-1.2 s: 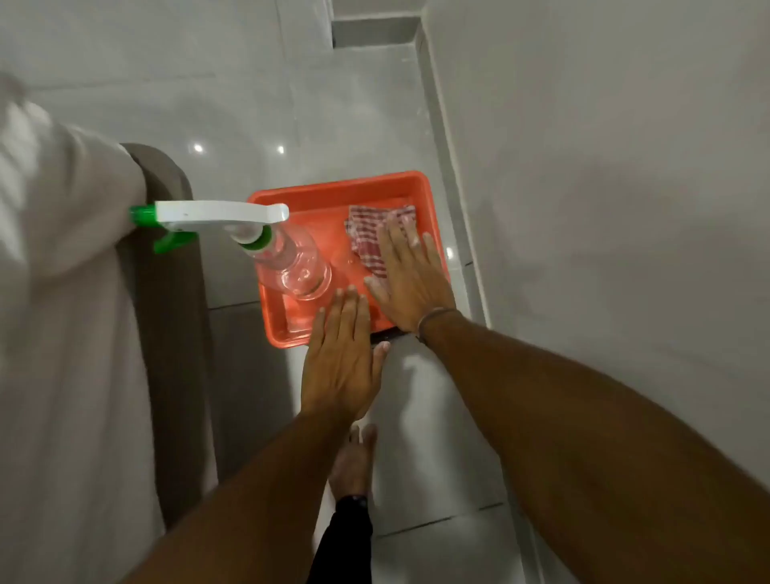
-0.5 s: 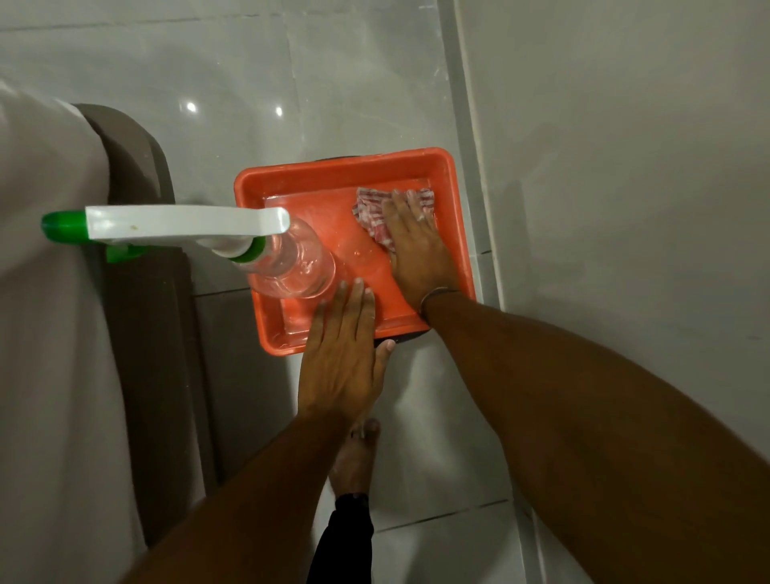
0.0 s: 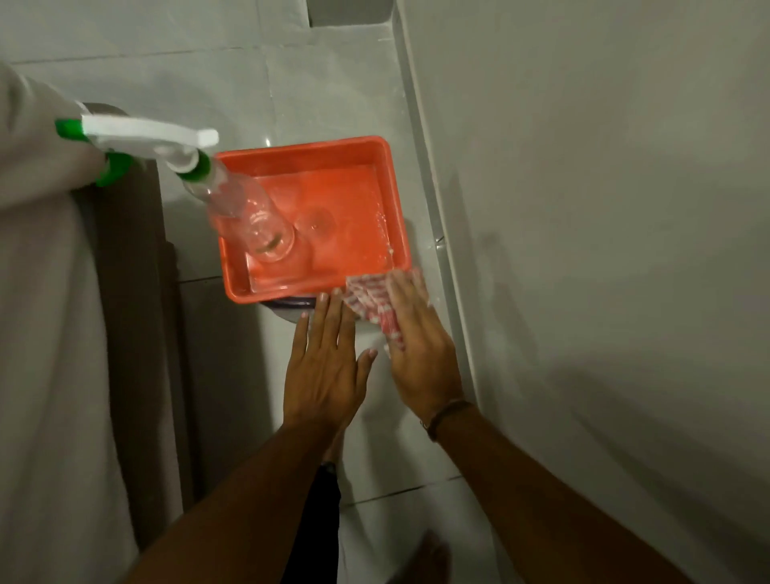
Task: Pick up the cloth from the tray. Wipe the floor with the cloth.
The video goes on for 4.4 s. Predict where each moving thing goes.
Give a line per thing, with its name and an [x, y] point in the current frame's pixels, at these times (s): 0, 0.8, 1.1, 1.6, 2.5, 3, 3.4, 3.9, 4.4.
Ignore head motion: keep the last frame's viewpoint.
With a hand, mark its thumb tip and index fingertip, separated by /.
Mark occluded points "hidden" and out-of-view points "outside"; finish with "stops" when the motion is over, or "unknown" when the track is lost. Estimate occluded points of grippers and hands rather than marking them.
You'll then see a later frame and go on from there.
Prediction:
red and white checkered cloth: [383, 301] [414, 364] [416, 359] [435, 363] [433, 361] [447, 424] [436, 369] [448, 420] [446, 410]
left hand: [370, 341]/[344, 298] [384, 393]/[364, 363] [379, 395]/[363, 365] stops
right hand: [389, 321]/[398, 277] [410, 378]/[416, 353] [409, 373]/[419, 348] [431, 378]/[442, 355] [428, 376]/[442, 354] [438, 435]/[453, 414] [429, 382]/[445, 361] [435, 427]/[454, 407] [437, 424]/[455, 404]

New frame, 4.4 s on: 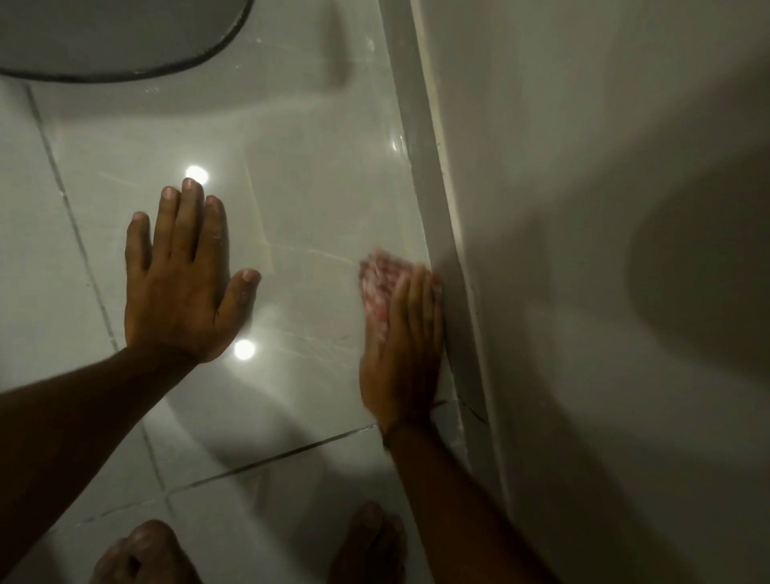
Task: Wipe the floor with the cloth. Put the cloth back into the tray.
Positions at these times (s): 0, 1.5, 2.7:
red and white checkered cloth: [395, 289] [438, 481] hidden
left hand: [245, 265]/[197, 196] [178, 508]/[141, 373] unknown
right hand: [377, 317]/[413, 276] [444, 512]/[453, 445] unknown

